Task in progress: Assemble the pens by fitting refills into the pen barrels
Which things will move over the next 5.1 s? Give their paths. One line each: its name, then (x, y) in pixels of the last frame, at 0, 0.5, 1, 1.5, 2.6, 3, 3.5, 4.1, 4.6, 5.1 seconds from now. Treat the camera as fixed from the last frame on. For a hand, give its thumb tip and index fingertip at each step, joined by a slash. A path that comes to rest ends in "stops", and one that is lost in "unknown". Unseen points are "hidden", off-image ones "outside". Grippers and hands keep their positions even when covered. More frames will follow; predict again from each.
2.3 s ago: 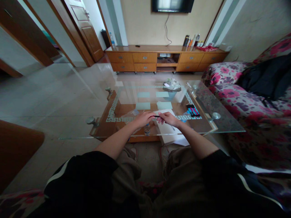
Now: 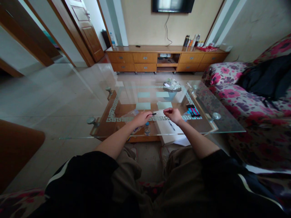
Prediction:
pink pen barrel: (150, 115) (149, 115) (149, 115) (150, 115) (153, 117) (155, 117) (155, 118) (152, 118) (151, 119) (142, 115)
black pen front section: (154, 114) (154, 114) (154, 114) (156, 114) hidden hidden hidden hidden hidden (148, 113)
small pen tip cone: (164, 111) (171, 111) hidden hidden hidden hidden hidden hidden hidden hidden
left hand: (152, 115)/(152, 117) (152, 116)/(152, 117) (152, 116)/(152, 117) (154, 116)/(154, 117) (157, 118)/(156, 119) (158, 119)/(158, 119) (158, 120)/(158, 120) (156, 120)/(154, 122) (156, 120)/(154, 122) (147, 116)/(145, 118)
right hand: (164, 113)/(164, 112) (173, 114)/(170, 112) (173, 111)/(171, 108) (159, 114)/(159, 114) (159, 114)/(160, 120) (160, 115)/(161, 121) (158, 117)/(159, 119) (155, 120)/(158, 123) (155, 119)/(160, 124) (164, 113)/(165, 118)

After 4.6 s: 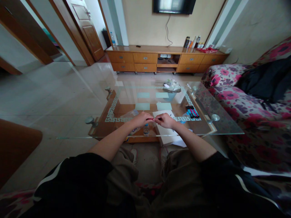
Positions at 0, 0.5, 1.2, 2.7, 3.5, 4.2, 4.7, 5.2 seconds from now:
pink pen barrel: (150, 119) (140, 115) (144, 117) (149, 119) stops
black pen front section: hidden (147, 114) (149, 114) (154, 119) stops
black pen grip sleeve: hidden (165, 114) (177, 111) (174, 113) stops
left hand: (154, 121)/(153, 122) (146, 117)/(144, 118) (148, 118)/(146, 120) (152, 121)/(152, 120) (152, 121)/(154, 120) (152, 120)/(154, 119) (152, 120)/(154, 119) (153, 120)/(152, 122)
right hand: (153, 120)/(158, 125) (163, 114)/(163, 119) (177, 110)/(176, 109) (154, 118)/(156, 124) (155, 119)/(156, 120) stops

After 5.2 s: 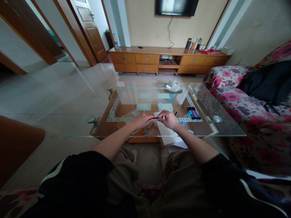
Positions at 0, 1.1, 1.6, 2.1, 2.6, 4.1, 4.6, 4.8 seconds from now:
black pen front section: (156, 118) (157, 119) (158, 118) (157, 117) (157, 115) (173, 112) (171, 112) (170, 113)
right hand: (157, 119)/(157, 119) (156, 120)/(157, 120) (157, 119)/(158, 119) (157, 117)/(158, 121) (158, 117)/(157, 116) (172, 110)/(172, 107) (171, 112)/(170, 109) (171, 115)/(168, 109)

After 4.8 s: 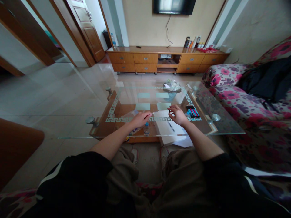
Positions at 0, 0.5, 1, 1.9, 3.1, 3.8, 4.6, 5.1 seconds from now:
pink pen barrel: (147, 116) (147, 116) (148, 117) (146, 116) (148, 117) (149, 124) (151, 120) (151, 118)
white pen refill: (152, 113) (153, 113) (155, 113) (154, 111) (155, 111) (159, 112) (158, 113) (155, 113)
right hand: (170, 114)/(167, 109) (170, 118)/(167, 108) (159, 113)/(159, 112) (164, 110)/(168, 108) (168, 115)/(166, 113) (163, 108)/(163, 111) (160, 115)/(159, 112) (154, 119)/(152, 117)

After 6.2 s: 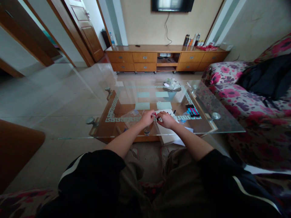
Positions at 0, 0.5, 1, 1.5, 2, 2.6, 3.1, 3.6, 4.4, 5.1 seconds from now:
left hand: (154, 117)/(156, 116) (153, 118)/(156, 116) (152, 118)/(155, 117) (147, 115)/(150, 112) (146, 116)/(148, 113) (148, 118)/(150, 115) (153, 120)/(153, 117) (151, 120)/(153, 118) (151, 115)/(151, 114) (151, 111)/(150, 111)
right hand: (158, 121)/(157, 119) (158, 121)/(157, 119) (158, 119)/(156, 117) (174, 106)/(173, 105) (178, 108)/(175, 106) (164, 114)/(161, 110) (160, 122)/(154, 115) (162, 123)/(156, 114) (158, 120)/(157, 118) (159, 119)/(155, 115)

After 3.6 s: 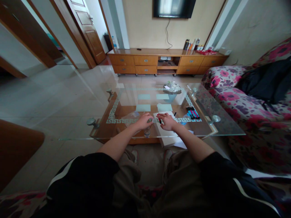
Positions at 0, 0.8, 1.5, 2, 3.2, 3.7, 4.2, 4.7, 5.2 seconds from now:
pink pen barrel: (159, 118) (158, 118) (157, 117) (156, 118) (158, 114) (151, 112) (151, 111) stops
left hand: (152, 122)/(154, 120) (153, 117)/(152, 116) (153, 113)/(152, 113) (154, 114)/(153, 113) (159, 121)/(158, 115) (154, 117)/(153, 108) (153, 115)/(153, 108) stops
right hand: (163, 125)/(157, 116) (159, 122)/(158, 120) (160, 121)/(156, 117) (158, 122)/(155, 119) (157, 117)/(158, 112) (178, 108)/(177, 105) (173, 112)/(171, 110) (175, 112)/(173, 109) (181, 109)/(179, 107)

